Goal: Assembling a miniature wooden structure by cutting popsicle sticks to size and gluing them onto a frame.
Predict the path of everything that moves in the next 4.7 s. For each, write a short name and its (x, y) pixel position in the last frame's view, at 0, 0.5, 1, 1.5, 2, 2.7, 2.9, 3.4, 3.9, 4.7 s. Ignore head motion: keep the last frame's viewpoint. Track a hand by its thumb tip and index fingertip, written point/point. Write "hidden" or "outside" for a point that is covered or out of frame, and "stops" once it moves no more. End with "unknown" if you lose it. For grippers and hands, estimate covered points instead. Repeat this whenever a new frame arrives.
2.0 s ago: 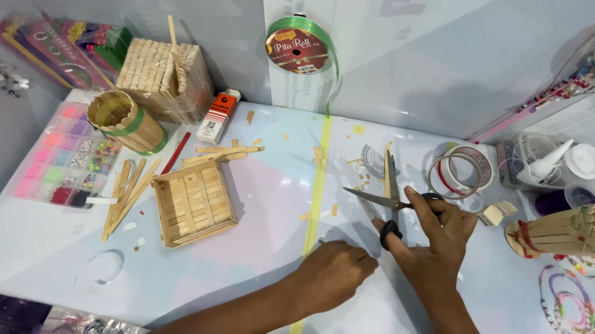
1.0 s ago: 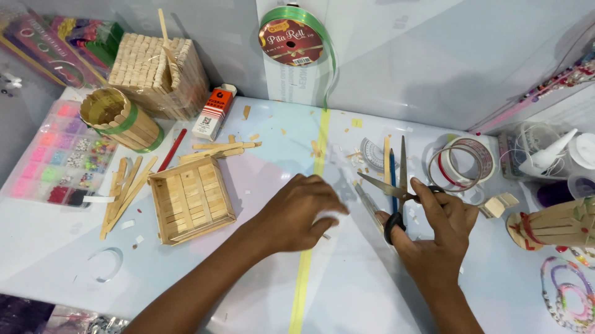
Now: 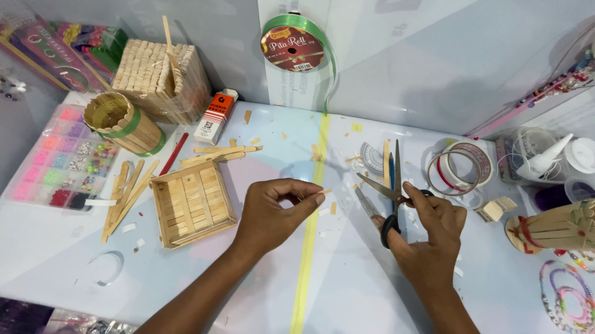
black-handled scissors: (396, 196) (381, 208) (378, 206) (381, 205) (384, 204) (382, 202) (381, 202) (362, 206) stops
small wooden piece with white backing: (324, 192) (329, 199) (320, 197) (313, 195) (307, 194) (304, 192) (305, 186) (319, 189) (318, 189) (304, 203)
left hand: (320, 197)/(321, 195) (326, 210)/(327, 207) (285, 198)/(301, 202) (320, 212)/(317, 221) (290, 174)/(290, 162) (295, 193)/(296, 173) (301, 189)/(303, 174) (321, 193)/(325, 189) (320, 193)/(319, 181) (299, 207)/(297, 201)
right hand: (381, 218)/(410, 186) (361, 233)/(384, 196) (360, 237)/(381, 200) (362, 235)/(382, 198) (364, 232)/(387, 195) (364, 232)/(386, 195) (362, 233)/(384, 196) (351, 245)/(365, 207) stops

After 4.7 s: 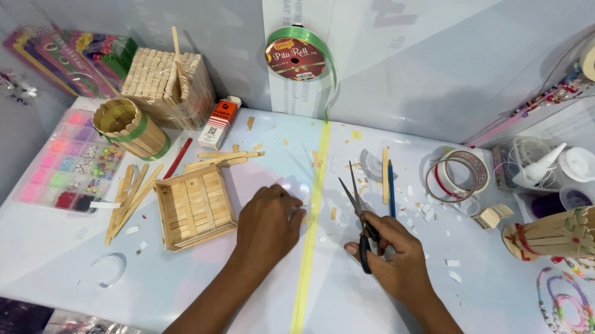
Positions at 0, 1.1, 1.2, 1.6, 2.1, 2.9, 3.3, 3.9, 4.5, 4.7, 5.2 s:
black-handled scissors: (360, 211) (352, 236) (352, 237) (353, 234) (354, 231) (409, 208) (384, 219) (359, 235) stops
small wooden piece with white backing: (305, 207) (337, 203) (339, 205) (343, 208) (345, 206) (339, 197) (338, 199) (333, 194) (340, 206) stops
left hand: (300, 211)/(298, 205) (338, 209)/(338, 208) (340, 212)/(342, 209) (342, 212)/(344, 212) (344, 209)/(346, 210) (340, 202)/(338, 205) (333, 202)/(340, 192) (334, 196)/(323, 163) (340, 201)/(327, 171) stops
right hand: (349, 250)/(361, 213) (349, 270)/(338, 241) (350, 270)/(339, 240) (354, 270)/(339, 238) (348, 268)/(342, 236) (395, 226)/(416, 216) (372, 245)/(376, 216) (356, 273)/(352, 238) (363, 273)/(350, 241) stops

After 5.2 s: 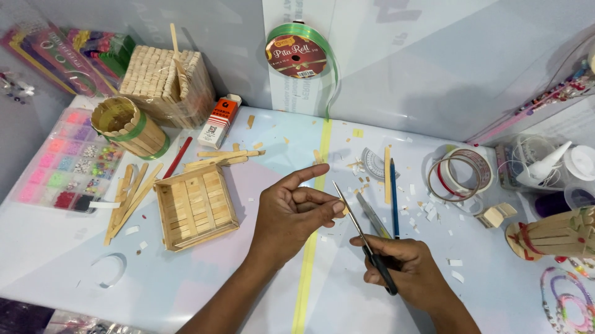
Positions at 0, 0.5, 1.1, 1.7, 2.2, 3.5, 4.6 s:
black-handled scissors: (361, 235) (360, 234) (369, 233) (362, 236) (360, 232) (400, 203) (400, 203)
small wooden piece with white backing: (343, 210) (344, 210) (339, 201) (344, 206) (345, 206) (354, 217) (383, 217)
left hand: (342, 205)/(329, 170) (343, 205)/(330, 169) (337, 204)/(333, 170) (343, 210)/(340, 181) (343, 209)/(341, 198) (352, 220)/(346, 194) (192, 178)/(199, 163)
right hand: (363, 277)/(354, 243) (361, 276)/(358, 236) (371, 273)/(368, 234) (363, 278)/(359, 237) (359, 275)/(351, 236) (389, 220)/(391, 209) (391, 213)/(390, 205)

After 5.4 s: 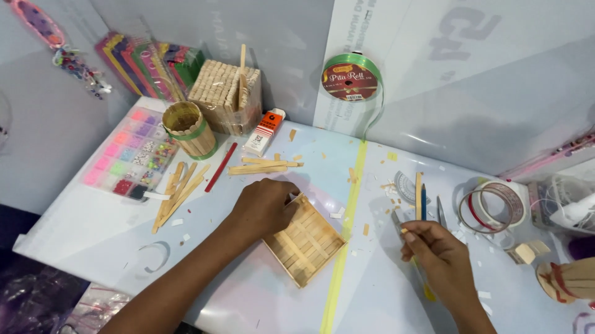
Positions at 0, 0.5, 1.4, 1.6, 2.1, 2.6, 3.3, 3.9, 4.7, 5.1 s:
clear and yellow utility knife: (411, 252) (411, 252) (411, 252) (411, 252) (411, 252) (410, 246) (408, 237) (382, 204) (391, 206) (392, 206)
small wooden piece with white backing: (404, 231) (344, 211) (316, 186) (317, 186) (335, 187) (349, 192) (340, 182) (338, 186) stops
left hand: (294, 205)/(297, 198) (300, 208)/(309, 185) (308, 189)/(314, 184) (311, 187)/(313, 182) (332, 186)/(336, 188) (344, 189)/(348, 203) (331, 184)/(337, 197) stops
right hand: (409, 237)/(403, 229) (347, 214)/(345, 210) (320, 194)/(319, 181) (327, 189)/(322, 186) (336, 190)/(339, 184) (365, 200)/(367, 192) (396, 220)/(399, 218) (351, 193)/(346, 179) (356, 193)/(343, 181) (354, 192)/(351, 172)

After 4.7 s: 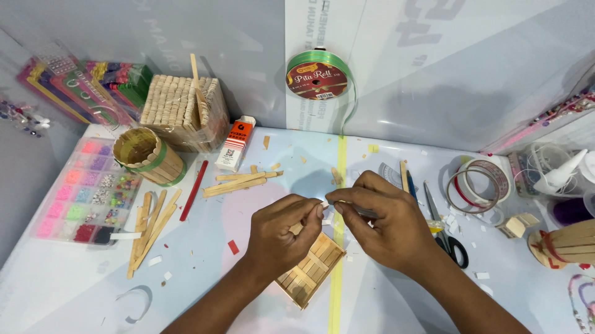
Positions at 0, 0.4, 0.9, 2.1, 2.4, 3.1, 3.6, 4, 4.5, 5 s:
clear and yellow utility knife: (381, 216) (383, 216) (389, 205) (385, 199) (366, 209) (351, 240) (368, 215) (377, 210) (377, 212) (381, 213)
small wooden piece with white backing: (324, 204) (323, 206) (323, 208) (323, 204) (326, 210) (318, 193) (311, 189) (320, 197) (323, 199) (324, 200)
left hand: (318, 208)/(320, 215) (316, 205)/(320, 214) (316, 205)/(321, 211) (314, 206)/(315, 217) (316, 212)/(315, 223) (316, 199)/(319, 194) (308, 196)/(312, 188) (316, 205)/(319, 195) (320, 207)/(323, 197) (321, 205)/(324, 197)
right hand: (342, 207)/(326, 197) (339, 207)/(333, 186) (348, 193)/(342, 174) (348, 192)/(340, 185) (333, 212)/(332, 213) (323, 203)/(323, 209) (348, 198)/(350, 201) (337, 203)/(334, 197) (333, 203)/(325, 199) (338, 202)/(327, 198)

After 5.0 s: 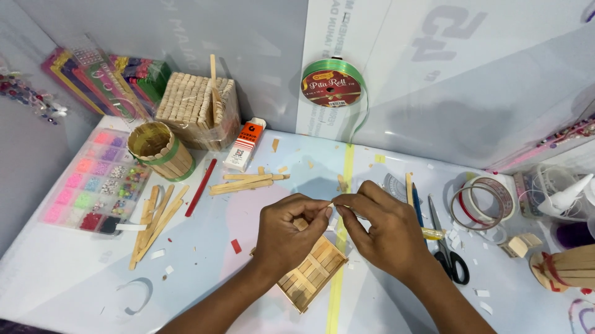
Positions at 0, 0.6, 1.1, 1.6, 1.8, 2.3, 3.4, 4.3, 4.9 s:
clear and yellow utility knife: (387, 222) (386, 221) (390, 222) (387, 222) (386, 221) (387, 221) (391, 222) (388, 205) (382, 216)
small wooden piece with white backing: (331, 205) (331, 204) (329, 201) (328, 202) (330, 204) (330, 204) (331, 205) (331, 207) (321, 194)
right hand: (345, 208)/(335, 203) (341, 210)/(331, 193) (348, 207)/(341, 189) (343, 211)/(340, 191) (341, 204)/(340, 191) (339, 210)/(337, 192) (342, 206)/(342, 198) (356, 189)/(357, 202) (347, 197)/(330, 198)

